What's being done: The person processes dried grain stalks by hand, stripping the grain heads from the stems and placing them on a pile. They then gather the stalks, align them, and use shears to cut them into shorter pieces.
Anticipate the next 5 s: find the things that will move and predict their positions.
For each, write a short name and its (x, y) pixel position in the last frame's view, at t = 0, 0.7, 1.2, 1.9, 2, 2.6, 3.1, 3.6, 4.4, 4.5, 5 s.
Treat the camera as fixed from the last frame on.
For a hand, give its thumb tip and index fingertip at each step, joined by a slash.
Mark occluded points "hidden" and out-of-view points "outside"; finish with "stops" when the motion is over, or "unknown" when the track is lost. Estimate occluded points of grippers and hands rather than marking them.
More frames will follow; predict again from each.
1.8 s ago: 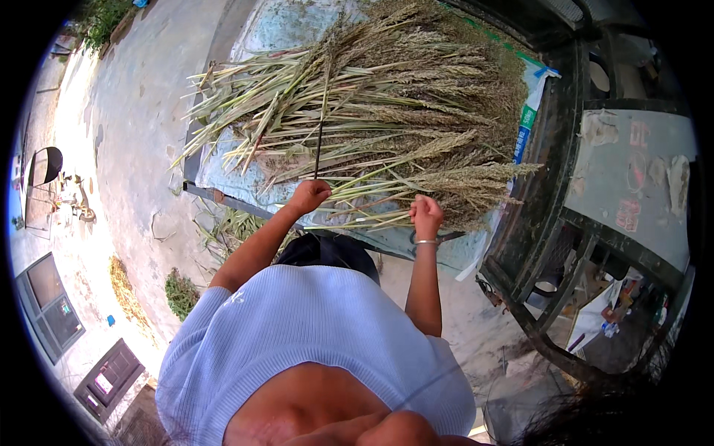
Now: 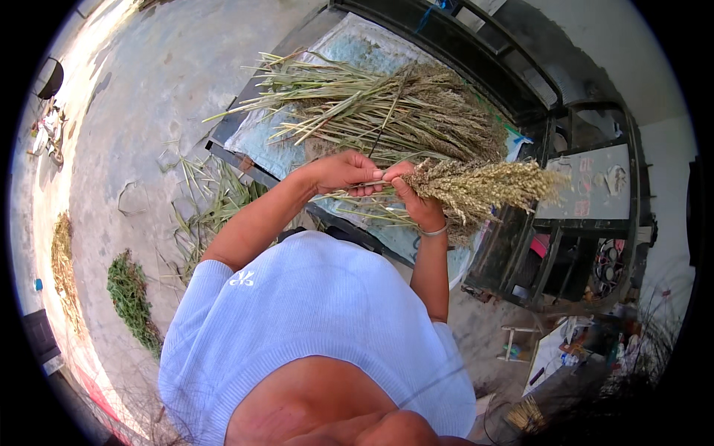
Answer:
bundle of stripped grain stalks: (402, 210) (402, 210) (402, 210) (418, 211) (416, 212) (456, 215) (455, 212) (461, 224) (478, 222) stops
small handful of grain stalks: (430, 183) (464, 215) (442, 212) hidden hidden hidden hidden hidden hidden hidden hidden
left hand: (381, 169)/(377, 187) (192, 251)/(182, 248) (274, 254)/(268, 252) (282, 281)/(277, 280) (281, 281)/(276, 279) (282, 285)/(278, 282) (276, 275)/(272, 272) (294, 249)/(290, 247) (288, 243)/(284, 243) (289, 242)/(285, 242) (308, 233)/(303, 233)
right hand: (396, 177)/(392, 179) (482, 203)/(473, 206) (455, 204)/(451, 209) (414, 221)/(403, 198) (414, 212)/(401, 197) (445, 223)/(441, 221) (452, 219)/(444, 215) (453, 235)/(452, 236) (401, 179)/(405, 173) (398, 175)/(400, 174) (414, 193)/(413, 194)

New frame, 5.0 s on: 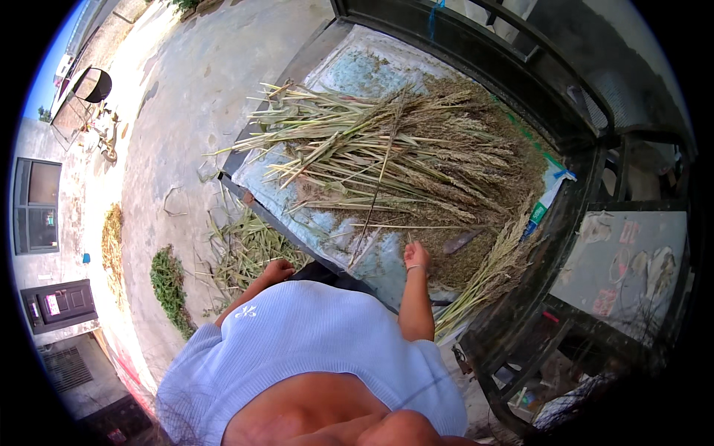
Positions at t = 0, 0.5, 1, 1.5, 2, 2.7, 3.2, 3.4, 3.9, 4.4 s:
dark-stemmed grain stalk: (383, 171) (382, 174) (360, 158) (363, 168) (399, 194) (422, 210) (403, 204) (442, 205) (430, 209) (417, 217)
leafy green grain stalks: hidden (343, 139) (359, 137) (345, 140) (364, 136) (339, 142) (351, 158) (363, 164) (401, 161) (401, 187)
left hand: (293, 271)/(290, 270) (312, 168)/(307, 160) (336, 171)/(333, 161) (326, 172)/(325, 165) (330, 189)/(339, 174) (321, 198)/(323, 182) (333, 207)/(330, 203) (334, 212)/(332, 211) (372, 201)/(368, 202) (363, 211)/(370, 191)
right hand: (415, 238)/(414, 239) (371, 191)/(377, 194) (359, 151)/(362, 155) (371, 148)/(366, 151) (403, 169)/(398, 165) (414, 181)/(407, 182) (400, 172)/(390, 177) (455, 175)/(443, 182) (427, 181)/(419, 185) (416, 185)/(411, 191)

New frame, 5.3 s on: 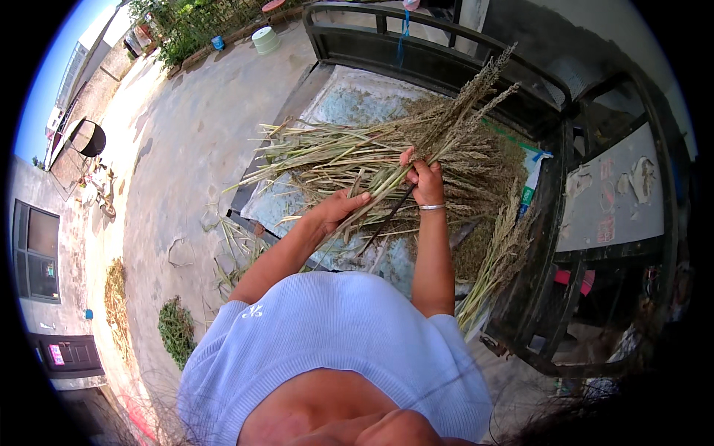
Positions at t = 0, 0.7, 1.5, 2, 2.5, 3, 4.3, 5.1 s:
dark-stemmed grain stalk: (417, 181) (428, 187) (471, 187) (403, 185) (401, 197) hidden hidden hidden
leafy green grain stalks: (402, 169) (413, 178) (453, 187) (397, 181) (395, 197) (453, 192) (490, 227) hidden
left hand: (369, 194)/(372, 199) (376, 213)/(391, 197) (225, 183)/(226, 200) (278, 214)/(277, 198) (358, 168)/(359, 182) (207, 269)/(205, 262) (299, 228)/(294, 238) (332, 249)/(335, 248)
right hand: (416, 153)/(410, 154) (436, 150)/(429, 166) (494, 172)/(480, 181) (419, 155)/(410, 172) (415, 169)/(404, 187) (492, 177)/(473, 186) (519, 222)/(519, 226) (433, 234)/(425, 233)

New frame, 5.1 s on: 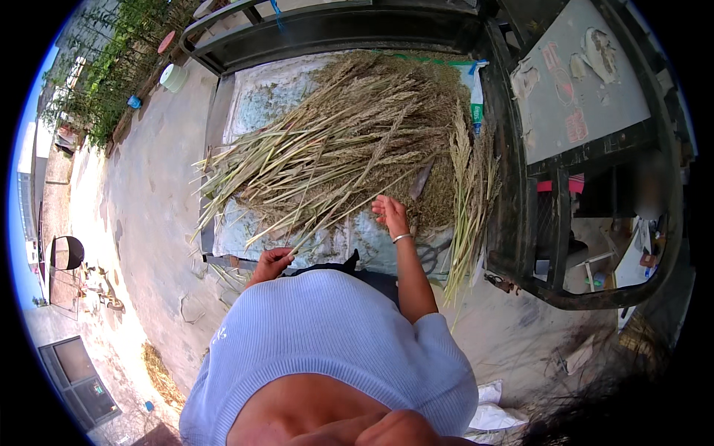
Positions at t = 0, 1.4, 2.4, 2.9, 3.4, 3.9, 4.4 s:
single pale grain stalk: (363, 204) (352, 188) (311, 191) (333, 200) (341, 182) (406, 174) (464, 219)
left hand: (292, 258)/(295, 255) (274, 278)/(272, 276) (262, 346)/(260, 346) (309, 242)/(304, 248) (297, 249)/(292, 255) (282, 263)/(274, 267) (262, 284)/(257, 284)
right hand: (387, 197)/(380, 199) (401, 142)/(384, 141) (312, 173)/(311, 177) (342, 176)/(337, 186) (369, 149)/(360, 160) (452, 137)/(441, 145) (450, 200)/(454, 199)

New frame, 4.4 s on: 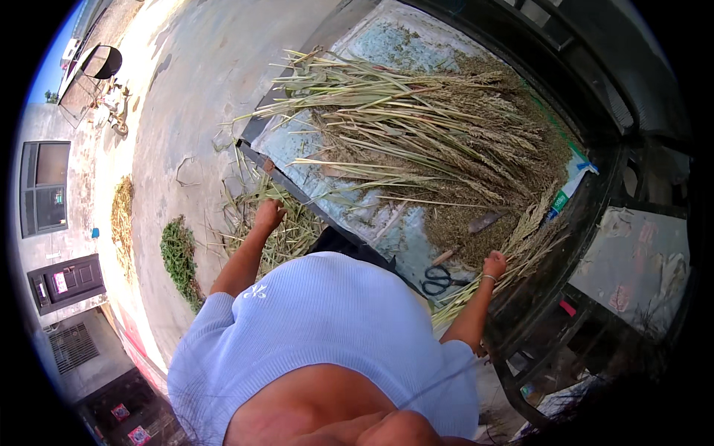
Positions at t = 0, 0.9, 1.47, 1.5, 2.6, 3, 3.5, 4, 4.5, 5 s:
dark-stemmed grain stalk: hidden hidden hidden hidden hidden hidden hidden (521, 248) (437, 99) (435, 190)
pair of long grain stalks: hidden (381, 196) (383, 131) (383, 131) (446, 152) (452, 167) (455, 120) (478, 99) (447, 41) (415, 133)
slender sparse grain stalk: hidden (441, 206) (439, 211) (439, 211) (493, 292) hidden hidden hidden hidden hidden
left hand: (285, 212)/(280, 207) (342, 200)/(337, 193) (320, 173)/(314, 179) (318, 174)/(313, 180) (366, 187)/(361, 195) (370, 205)/(363, 204) (377, 190)/(366, 192) (431, 184)/(432, 188) (447, 139)/(453, 143) (385, 184)/(381, 187)
right hand: (492, 251)/(495, 251) (403, 210)/(403, 208) (414, 201)/(414, 202) (412, 200)/(412, 201) (492, 283)/(499, 291) (427, 223)/(429, 222) (484, 292)/(489, 295) (480, 271)/(481, 267) (400, 204)/(409, 194) (433, 176)/(425, 178)

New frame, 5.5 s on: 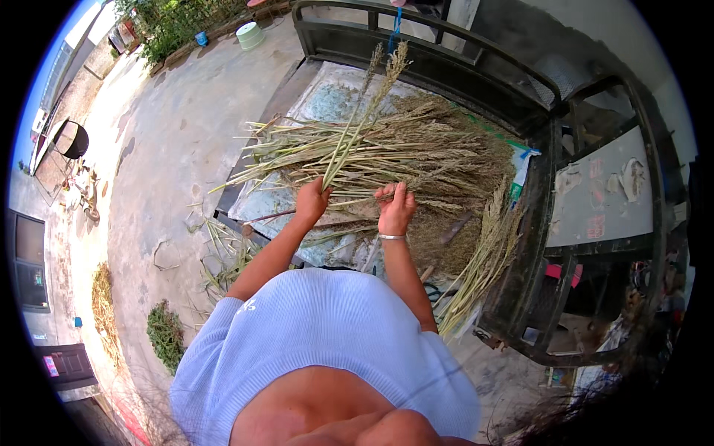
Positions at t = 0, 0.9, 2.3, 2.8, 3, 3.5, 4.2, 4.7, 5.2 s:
dark-stemmed grain stalk: (374, 197) (485, 235) hidden hidden hidden hidden hidden hidden hidden
pair of long grain stalks: (348, 136) (276, 173) (401, 183) (497, 235) (510, 254) hidden hidden hidden hidden
grain stalk with broad leaf: hidden hidden hidden hidden hidden (391, 203) (408, 225) (403, 211) (405, 208)
left hand: (331, 189)/(327, 187) (267, 229)/(273, 233) (339, 225)/(328, 228) (297, 260)/(291, 264) (281, 271)/(276, 278) (280, 271)/(275, 277) (334, 208)/(324, 190) (359, 232)/(354, 236) (350, 228)/(342, 228)
right hand: (405, 182)/(394, 190) (486, 212)/(494, 212) (408, 172)/(399, 170) (506, 220)/(498, 223) (510, 245)/(518, 253) (394, 196)/(390, 202) (412, 214)/(410, 221) (412, 202)/(406, 205) (417, 200)/(411, 203)

